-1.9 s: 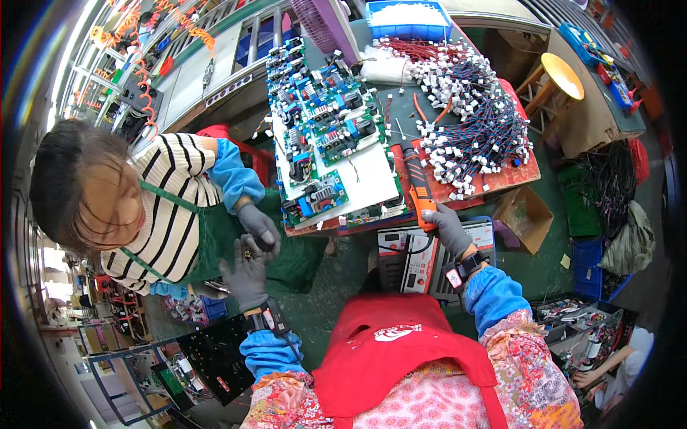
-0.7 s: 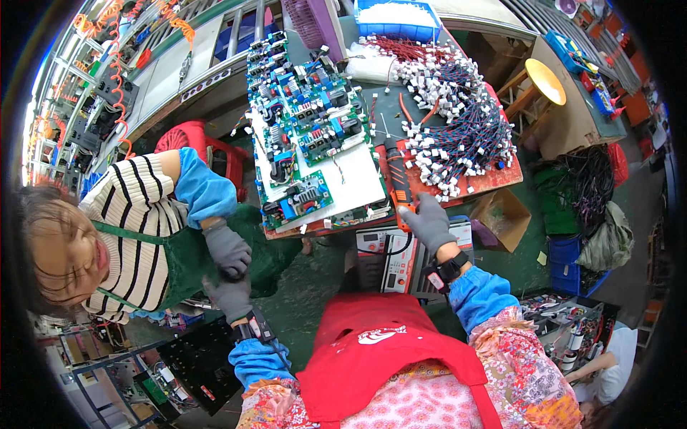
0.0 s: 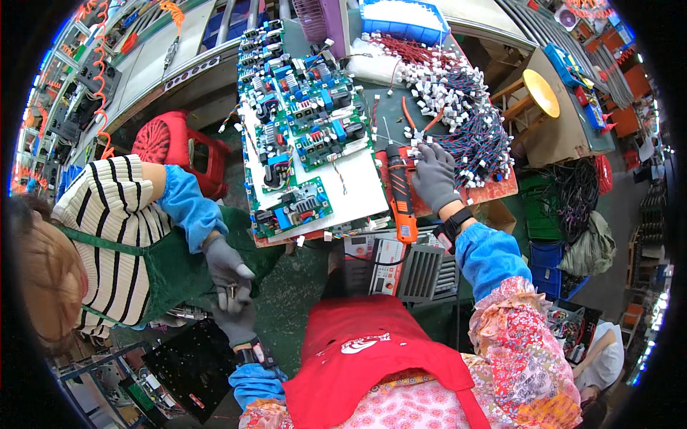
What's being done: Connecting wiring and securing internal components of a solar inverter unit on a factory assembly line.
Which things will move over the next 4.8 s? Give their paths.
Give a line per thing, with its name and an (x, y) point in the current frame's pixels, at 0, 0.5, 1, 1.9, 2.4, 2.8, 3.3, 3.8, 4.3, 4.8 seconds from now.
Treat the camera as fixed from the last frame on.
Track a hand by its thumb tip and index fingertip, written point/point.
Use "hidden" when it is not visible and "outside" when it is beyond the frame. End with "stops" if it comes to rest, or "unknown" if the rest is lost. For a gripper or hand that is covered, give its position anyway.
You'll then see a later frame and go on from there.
left hand: (217, 298)/(220, 291) (283, 286)/(281, 278) (299, 295)/(305, 300) (285, 407)/(287, 403) outside/(225, 428) (189, 396)/(189, 383) (208, 407)/(195, 386) (205, 405)/(195, 383) (196, 394)/(194, 385) (194, 393)/(192, 385)
right hand: (415, 171)/(419, 164) (406, 165)/(409, 154) (397, 305)/(399, 300) (349, 346)/(350, 339) (263, 419)/(262, 410) (216, 415)/(217, 401) (223, 416)/(223, 408) (224, 412)/(226, 407) (214, 416)/(217, 402) (213, 416)/(217, 400)

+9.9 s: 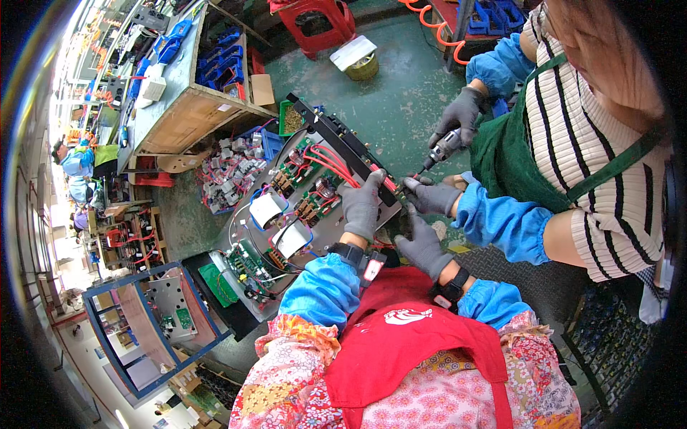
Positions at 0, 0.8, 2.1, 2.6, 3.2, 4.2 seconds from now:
left hand: (377, 170)/(359, 179) (382, 174)/(360, 182) (369, 222)/(363, 217) (365, 219)/(357, 216) (361, 229)/(366, 220) (358, 241)/(357, 235)
right hand: (399, 238)/(413, 202) (401, 238)/(412, 204) (386, 234)/(394, 227) (391, 249)/(392, 244) (385, 222)/(392, 223) (382, 238)/(379, 241)

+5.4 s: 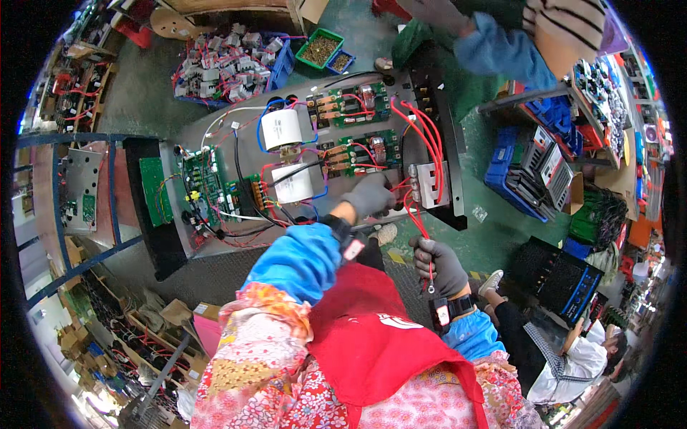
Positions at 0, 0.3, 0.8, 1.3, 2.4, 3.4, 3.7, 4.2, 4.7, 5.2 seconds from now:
bunch of red wires with ring terminals: (416, 220) (415, 222) (416, 222) (401, 216) (372, 208) (385, 240) (383, 241) (388, 239) (404, 260) (401, 238)
left hand: (392, 194)/(388, 193) (386, 196)/(381, 189) (383, 196)/(379, 195) (404, 141)/(404, 136) (363, 237)/(358, 228) (373, 265)/(371, 256) (370, 263)/(368, 252) (370, 261)/(368, 249) (361, 132)/(352, 122) (403, 121)/(402, 103)
right hand: (423, 240)/(413, 244) (422, 241)/(413, 246) (421, 241)/(410, 246) (394, 248)/(389, 253) (361, 226)/(358, 233) (390, 227)/(391, 221) (389, 226)/(384, 224) (391, 227)/(385, 228) (390, 243)/(390, 244) (390, 257)/(393, 254)

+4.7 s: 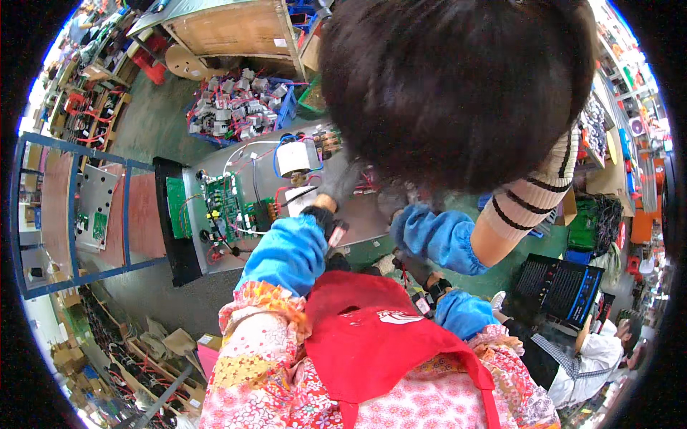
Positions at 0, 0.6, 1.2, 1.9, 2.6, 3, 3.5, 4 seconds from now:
bunch of red wires with ring terminals: (404, 273) (399, 251) (391, 221) (391, 221) (391, 221) (391, 221) (393, 212) (393, 210)
black wire with white connector: hidden hidden (391, 161) (397, 166) (397, 172) (404, 172) stops
left hand: (361, 160)/(354, 154) (395, 150)/(393, 136) (376, 168)/(380, 152) (380, 167)/(380, 156) (374, 182)/(372, 180) (388, 180)/(386, 179) (389, 208)/(389, 206) (388, 201)/(383, 196)
right hand: (390, 258)/(390, 260) (390, 269)/(393, 268) (399, 160)/(386, 159) (401, 170)/(398, 167) (387, 182)/(387, 177) (403, 168)/(402, 166) (407, 171)/(404, 167) (406, 167)/(400, 162)

